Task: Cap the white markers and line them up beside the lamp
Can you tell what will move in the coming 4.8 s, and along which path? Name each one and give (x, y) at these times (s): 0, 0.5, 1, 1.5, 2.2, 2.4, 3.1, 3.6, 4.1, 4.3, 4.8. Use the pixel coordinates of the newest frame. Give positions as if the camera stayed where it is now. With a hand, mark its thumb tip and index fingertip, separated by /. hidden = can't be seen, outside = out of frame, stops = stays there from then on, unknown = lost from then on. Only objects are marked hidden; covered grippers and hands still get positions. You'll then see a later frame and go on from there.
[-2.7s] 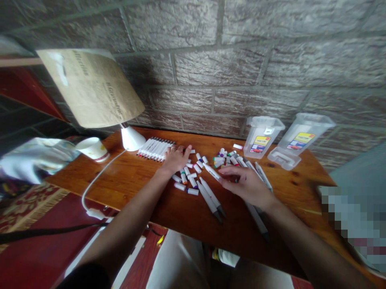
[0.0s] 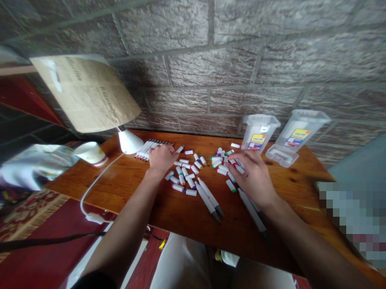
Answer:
white marker: (177, 153) (176, 153) (171, 151) (171, 151) (171, 150) hidden hidden hidden (168, 154) stops
white marker: (209, 196) (209, 196) (209, 196) (209, 196) (209, 196) (209, 196) (204, 184) (214, 187) (218, 180) (221, 181) (221, 178)
white marker: (206, 200) (206, 200) (206, 200) (206, 200) (206, 200) (206, 200) (206, 200) (209, 190) (212, 182) (215, 182) (217, 180)
left hand: (177, 153)/(174, 154) (179, 154)/(180, 154) (168, 153)/(171, 152) (170, 152)/(168, 149) (170, 152)/(166, 149) (171, 152)/(167, 150) (171, 151)/(167, 150) (172, 150)/(167, 149) (188, 145)/(192, 147) (186, 143)/(190, 147) (190, 142)/(199, 149)
right hand: (229, 164)/(228, 161) (228, 165)/(227, 163) (229, 165)/(227, 165) (229, 165)/(227, 166) (228, 167)/(226, 168) (225, 169)/(223, 171) (204, 197)/(200, 198) (211, 191)/(209, 183) (216, 184)/(215, 175) (219, 183)/(218, 176) (219, 182)/(223, 182)

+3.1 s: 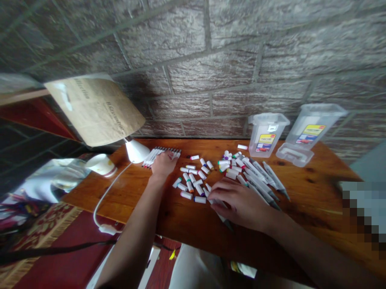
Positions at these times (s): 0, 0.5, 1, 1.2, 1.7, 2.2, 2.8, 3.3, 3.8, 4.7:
white marker: (212, 191) (223, 193) (227, 185) (230, 186) (230, 183) (233, 178) (228, 168) (217, 165) (187, 155) (179, 158)
white marker: (220, 214) (219, 197) (221, 188) (224, 188) (226, 186) (232, 192) stops
pile of white marker caps: (193, 180) (193, 180) (193, 180) (193, 180) (198, 183) (201, 184) stops
left hand: (177, 158)/(173, 157) (177, 157)/(173, 156) (193, 150)/(197, 153) (191, 149)/(195, 153) (194, 147)/(204, 153) (204, 151)/(213, 155) (217, 162)/(218, 172) (218, 166)/(218, 163) (189, 156)/(190, 155) (181, 159)/(180, 158)
right hand: (214, 205)/(210, 206) (221, 197)/(218, 189) (226, 190)/(224, 181) (228, 188)/(227, 181) (228, 187)/(232, 188) (230, 172)/(227, 173) (231, 181)/(221, 172) (227, 184)/(211, 173) (228, 181)/(220, 162) (227, 182)/(219, 168)

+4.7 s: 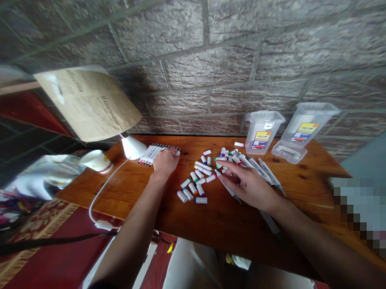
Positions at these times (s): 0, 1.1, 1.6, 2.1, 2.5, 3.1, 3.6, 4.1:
white marker: (227, 186) (226, 182) (220, 181) (228, 180) (229, 170) (237, 168) stops
left hand: (178, 155)/(177, 154) (178, 155)/(175, 154) (206, 165)/(204, 168) (156, 132)/(173, 138) (178, 136)/(185, 150) (177, 152)/(176, 153) (175, 155)/(173, 155) (176, 155)/(174, 156)
right hand: (223, 177)/(216, 163) (224, 182)/(225, 184) (223, 185)/(223, 185) (224, 174)/(221, 169) (229, 169)/(226, 165) (229, 165)/(226, 163) stops

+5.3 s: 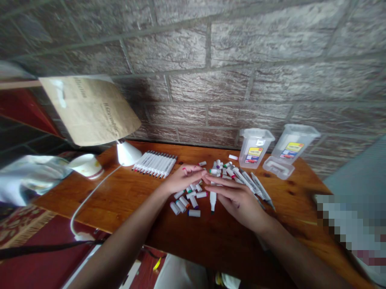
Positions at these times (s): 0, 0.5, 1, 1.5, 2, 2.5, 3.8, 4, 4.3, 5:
white marker: (213, 193) (208, 192) (205, 189) (182, 166) (179, 169) (174, 169) (173, 171) (173, 172) (174, 170) hidden
left hand: (207, 175)/(206, 183) (209, 181)/(212, 182) (211, 186)/(216, 180) (189, 164)/(187, 165) (182, 167)/(179, 168) (175, 166)/(174, 166) stops
right hand: (218, 193)/(203, 189) (215, 192)/(201, 183) (217, 188)/(206, 173) (221, 186)/(214, 182) (220, 189)/(212, 189) (221, 189)/(214, 189) (221, 189)/(215, 189) (224, 186)/(220, 186) (232, 193)/(241, 199) (239, 224)/(260, 229)

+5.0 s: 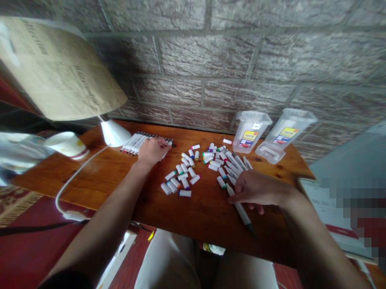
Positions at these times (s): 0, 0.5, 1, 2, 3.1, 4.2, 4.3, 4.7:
white marker: (239, 208) (238, 168) (242, 146) (200, 167) (173, 151) (170, 150) (170, 150) (170, 143)
left hand: (169, 146)/(167, 147) (188, 147)/(184, 151) (190, 147)/(185, 152) (203, 170)/(202, 172) (176, 147)/(172, 138) (174, 146)/(169, 141) (175, 146)/(170, 141) (177, 143)/(174, 141)
right hand: (228, 202)/(247, 206) (239, 155)/(231, 162) (242, 150)/(231, 144) (208, 180)/(211, 182) (217, 161)/(215, 164) (247, 149)/(244, 150) (245, 154)/(243, 155) (235, 159)/(236, 164)

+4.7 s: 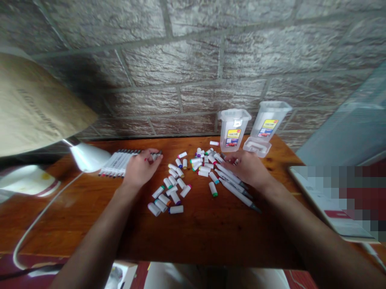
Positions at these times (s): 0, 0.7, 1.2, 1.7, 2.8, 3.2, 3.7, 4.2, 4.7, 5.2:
white marker: hidden hidden hidden (224, 154) (209, 163) (205, 165) (202, 163) (164, 163) (160, 166) (158, 165)
pile of white marker caps: (171, 186) (171, 186) (171, 186) (175, 184) (192, 184) (186, 177) stops
left hand: (161, 156)/(158, 154) (166, 157)/(165, 157) (167, 152)/(170, 147) (178, 211)/(170, 173) (199, 148)/(202, 155) (208, 159)/(211, 160) (206, 159)/(208, 157) (166, 156)/(165, 159) (162, 161)/(160, 159) (160, 163)/(160, 161)
right hand: (224, 162)/(226, 167) (221, 162)/(226, 168) (222, 164)/(225, 169) (223, 156)/(223, 160) (210, 162)/(209, 166) (205, 169)/(199, 167) (203, 169)/(201, 168) (203, 166)/(203, 173) (204, 165)/(205, 177) (205, 165)/(206, 177)

